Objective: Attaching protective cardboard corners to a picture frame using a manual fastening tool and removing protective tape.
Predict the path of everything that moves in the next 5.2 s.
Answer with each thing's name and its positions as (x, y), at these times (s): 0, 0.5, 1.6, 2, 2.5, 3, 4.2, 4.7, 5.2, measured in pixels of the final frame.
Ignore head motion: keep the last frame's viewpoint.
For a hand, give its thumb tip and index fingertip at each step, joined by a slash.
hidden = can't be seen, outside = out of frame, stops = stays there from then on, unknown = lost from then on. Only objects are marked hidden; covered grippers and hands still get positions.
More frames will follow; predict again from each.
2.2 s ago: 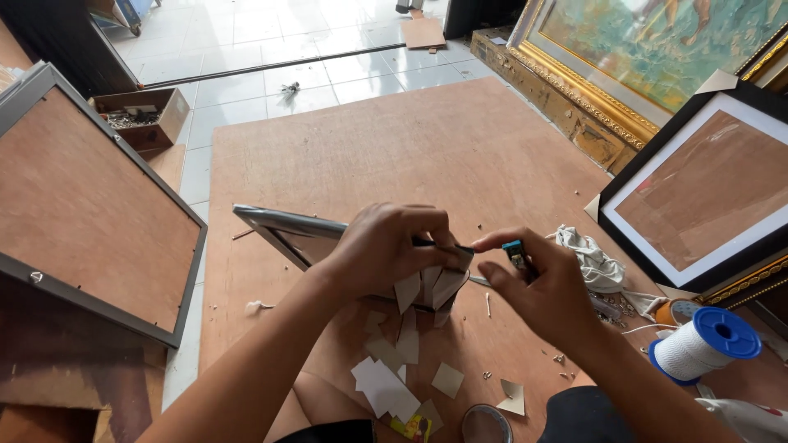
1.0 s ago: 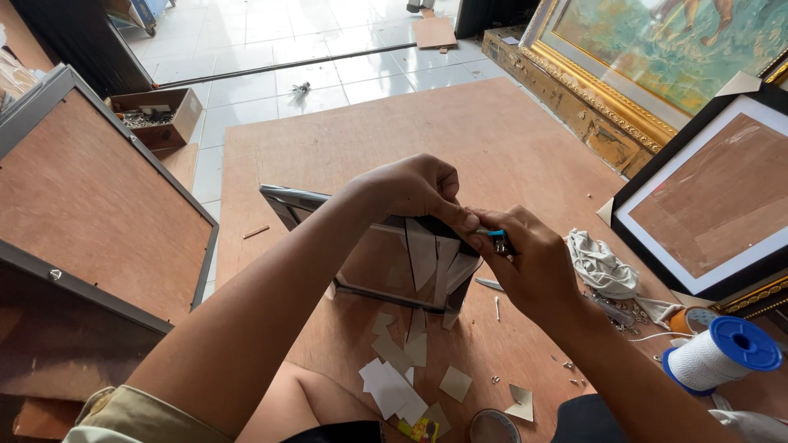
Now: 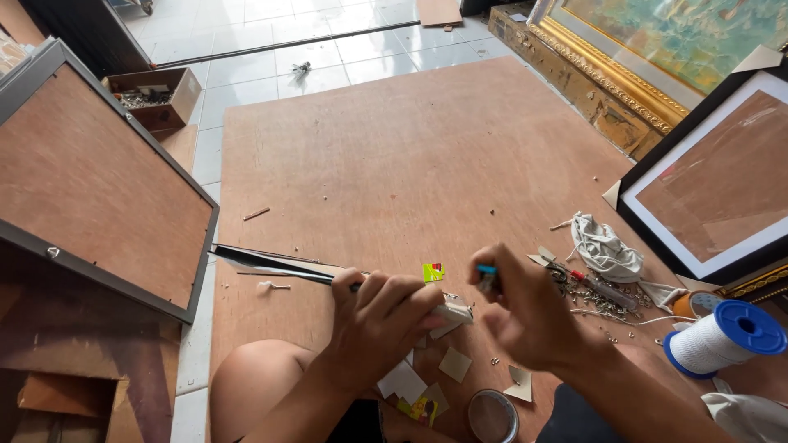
black picture frame: (314, 273) (321, 292) (353, 252) (385, 241) (399, 213) (369, 250) (361, 248) stops
teal and metal stapler: (488, 277) (440, 328) (487, 264) (531, 232) (561, 251) (513, 251) (475, 358) (409, 335) (429, 324)
cardboard corner piece: (452, 315) (445, 352) (450, 256) (501, 211) hidden hidden hidden hidden hidden
left hand: (446, 312)/(438, 293) (437, 352)/(427, 331) (339, 277)/(297, 252) (335, 212)/(311, 218) (445, 202)/(411, 173) (429, 247)/(415, 215) (480, 229)/(451, 215) (467, 235)/(450, 215) (465, 239)/(448, 219)
right hand: (495, 312)/(475, 280) (418, 361)/(421, 317) (446, 273)/(454, 255) (502, 216)/(506, 215) (541, 253)/(544, 225) (492, 245)/(496, 229) (397, 357)/(390, 329) (420, 343)/(403, 328) (444, 353)/(430, 325)

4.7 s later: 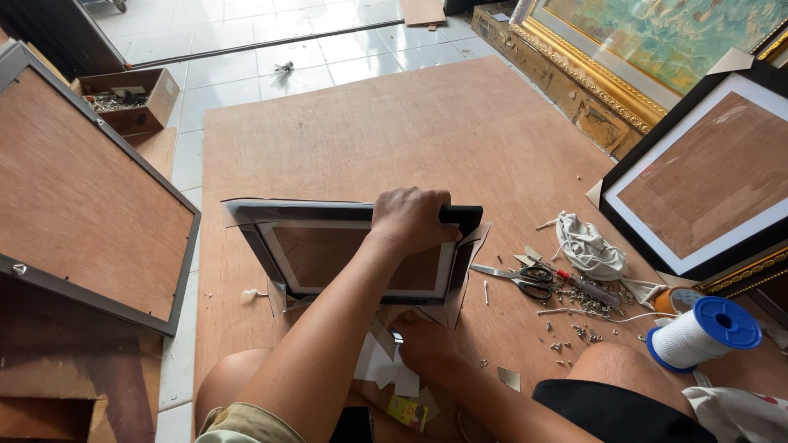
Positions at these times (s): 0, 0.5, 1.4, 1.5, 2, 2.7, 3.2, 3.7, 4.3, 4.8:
teal and metal stapler: (399, 338) (419, 326) (555, 229) (544, 217) (491, 277) (517, 251) (516, 226) (523, 237) (507, 248) (487, 246)
cardboard corner piece: hidden hidden (554, 160) (548, 145) (502, 219) (510, 201) (472, 210) (473, 214) (474, 209) (470, 206)
left hand: (455, 237)/(437, 217) (453, 241)/(436, 222) (470, 222)/(436, 228) (466, 232)/(440, 219) (471, 217)/(451, 215) (464, 237)/(446, 223) (471, 228)/(466, 222) (466, 226)/(461, 216) (473, 219)/(457, 208) (474, 217)/(458, 207)
right hand: (410, 346)/(392, 331) (435, 354)/(419, 327) (559, 175)/(570, 185) (555, 162)/(559, 164) (490, 236)/(488, 232) (514, 209)/(515, 199) (484, 217)/(510, 180) (488, 218)/(511, 203) (482, 229)/(485, 229) (474, 232)/(489, 201)

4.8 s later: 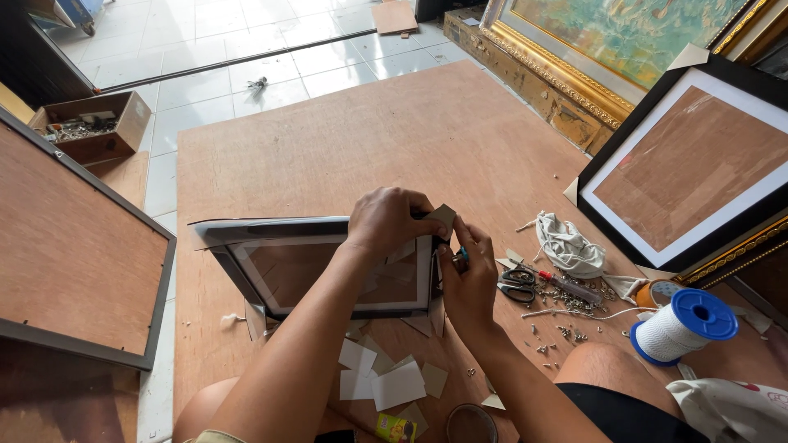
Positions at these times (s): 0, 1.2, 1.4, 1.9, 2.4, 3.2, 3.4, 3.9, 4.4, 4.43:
black picture frame: (326, 267) (321, 285) (316, 302) (313, 349) (311, 358) (311, 354) (307, 316) (324, 275) (319, 264) (318, 265)
teal and metal stapler: (461, 260) (507, 283) (527, 322) (479, 324) (463, 361) (459, 369) (482, 312) (480, 233) stops
cardboard corner piece: (441, 220) (451, 256) (453, 276) (466, 355) (469, 390) (459, 393) (446, 329) (448, 261) (446, 267) (446, 268)
left hand: (445, 232)/(429, 221) (449, 266)/(443, 251) (450, 288)/(441, 271) (451, 354)/(453, 340) (447, 385)/(457, 365) (439, 378)/(444, 369) (443, 339)/(439, 322) (442, 263)/(427, 254) (437, 266)/(424, 261) (438, 266)/(425, 262)
right hand: (446, 246)/(459, 214) (483, 232)/(479, 232) (496, 245)/(489, 266) (475, 360)/(465, 304) (470, 399)/(458, 341) (453, 411)/(455, 356) (453, 331)/(448, 300) (463, 252)/(460, 247) (456, 260)/(458, 259) (455, 260)/(459, 259)

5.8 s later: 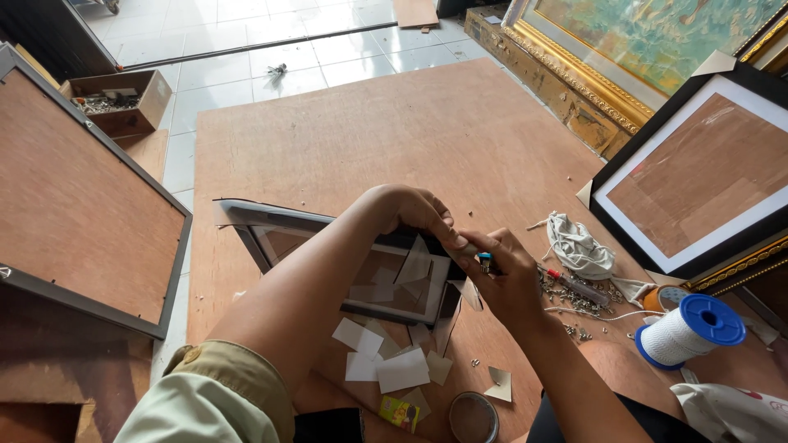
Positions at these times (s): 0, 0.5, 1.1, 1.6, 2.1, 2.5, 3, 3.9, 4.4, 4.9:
black picture frame: (363, 268) (345, 263) (328, 272) (314, 298) (322, 308) (323, 308) (322, 308) (377, 268) (425, 232) (380, 224)
teal and metal stapler: (485, 261) (489, 247) (495, 255) (469, 303) (454, 330) (452, 335) (451, 340) (509, 288) (536, 302) (524, 315)
cardboard corner piece: hidden hidden hidden hidden hidden hidden hidden hidden (276, 259) (265, 176)
cardboard corner piece: (465, 246) (472, 242) (457, 284) (453, 329) (454, 347) (453, 349) (453, 353) (497, 246) hidden hidden
left hand: (452, 249)/(444, 235) (452, 238)/(452, 237) (463, 280)/(449, 266) (451, 327)/(440, 314) (449, 344)/(440, 328) (448, 348)/(440, 329) (450, 354)/(444, 325) (350, 241)/(300, 217) (379, 196)/(346, 195) (405, 190)/(379, 168)
right hand: (459, 258)/(464, 233) (463, 249)/(466, 239) (492, 250)/(491, 272) (458, 337)/(446, 292) (442, 356)/(436, 321) (443, 357)/(437, 327) (436, 358)/(437, 334) (517, 232)/(503, 243) (570, 243)/(558, 252) (521, 252)/(515, 260)

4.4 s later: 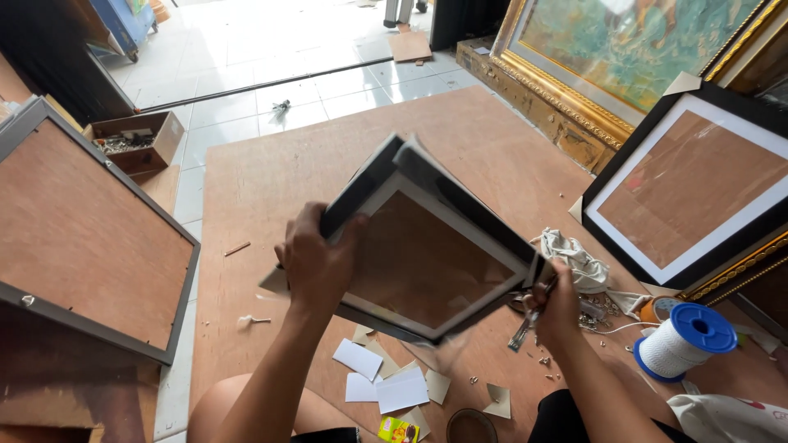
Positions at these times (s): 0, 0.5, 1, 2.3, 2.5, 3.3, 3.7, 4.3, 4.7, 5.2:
black picture frame: (416, 252) (372, 245) (364, 235) (364, 224) (363, 228) (359, 230) (363, 234) (364, 235) (368, 236) (370, 247)
teal and metal stapler: (529, 317) (521, 332) (485, 217) (479, 206) (432, 255) (477, 350) (406, 358) (429, 304) (440, 293) (501, 218)
cardboard corner piece: (275, 281) (265, 205) (258, 199) (265, 178) (266, 183) (262, 183) (264, 186) (265, 191) (266, 191) (268, 185)
cardboard corner piece: hidden hidden hidden hidden hidden hidden hidden hidden (421, 328) (469, 258)
white card scrap: (403, 389) (403, 389) (403, 389) (403, 389) (403, 389) (403, 389) (399, 392) (414, 340) (433, 347) (428, 350)
left hand: (369, 219)/(339, 220) (394, 213)/(369, 194) (427, 189)/(432, 183) (431, 174)/(410, 171) (427, 185)/(412, 175) (440, 172)/(407, 181) (439, 175)/(409, 187) (442, 175)/(411, 190) (441, 178)/(411, 194) (434, 208)/(407, 208)
right hand: (557, 258)/(547, 268) (513, 270)/(509, 277) (474, 182)/(468, 165) (469, 220)/(463, 211) (423, 263)/(418, 250) (434, 390)/(424, 353) (408, 384)/(394, 352) (420, 321)/(422, 315) (427, 307)/(429, 305) (456, 227)/(471, 195)

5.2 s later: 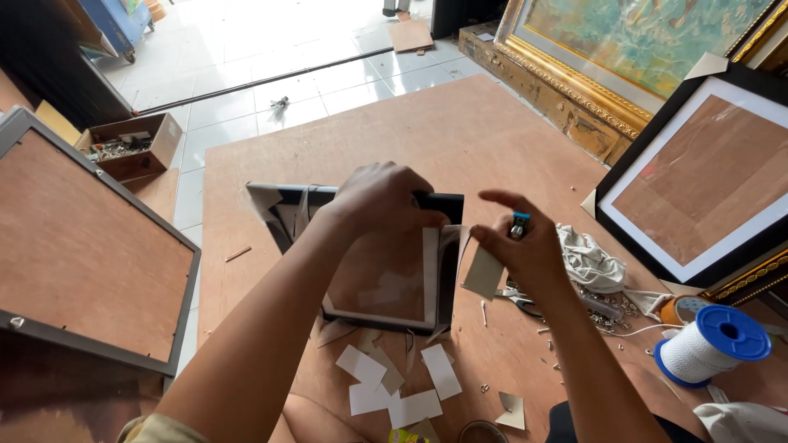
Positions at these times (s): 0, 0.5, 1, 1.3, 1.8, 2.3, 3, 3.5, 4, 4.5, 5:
black picture frame: (376, 261) (369, 258) (364, 268) (359, 269) (358, 270) (358, 267) (352, 272) (355, 281) (339, 301) (315, 361) (313, 393)
teal and metal stapler: (518, 226) (524, 222) (496, 257) (492, 246) (491, 242) (466, 262) (476, 258) (485, 290) (518, 259) (479, 334) (469, 403)
cardboard corner piece: (262, 197) (251, 209) (242, 222) (243, 222) (241, 222) (244, 217) (238, 224) (233, 239) (217, 273) (193, 360) (179, 417)
cardboard corner piece: (484, 271) (497, 262) (472, 188) (447, 218) (443, 211) (444, 205) (437, 210) (443, 226) (457, 262) (463, 381) outside
left hand: (445, 217)/(415, 217) (444, 204)/(413, 224) (441, 233)/(413, 232) (436, 237)/(417, 227) (431, 223)/(424, 216) (430, 213)/(422, 211) (432, 219)/(420, 218) (441, 231)/(439, 225) (446, 274)/(443, 258) (441, 369)/(456, 342) (426, 442)/(451, 404)
right hand: (470, 237)/(485, 201) (496, 233)/(485, 225) (491, 196)/(502, 202) (462, 228)/(468, 226) (458, 224)/(468, 221) (441, 241)/(460, 210) (445, 235)/(469, 204) (452, 259)/(465, 238) (503, 247)/(494, 229) (484, 384)/(461, 317) outside/(449, 384)

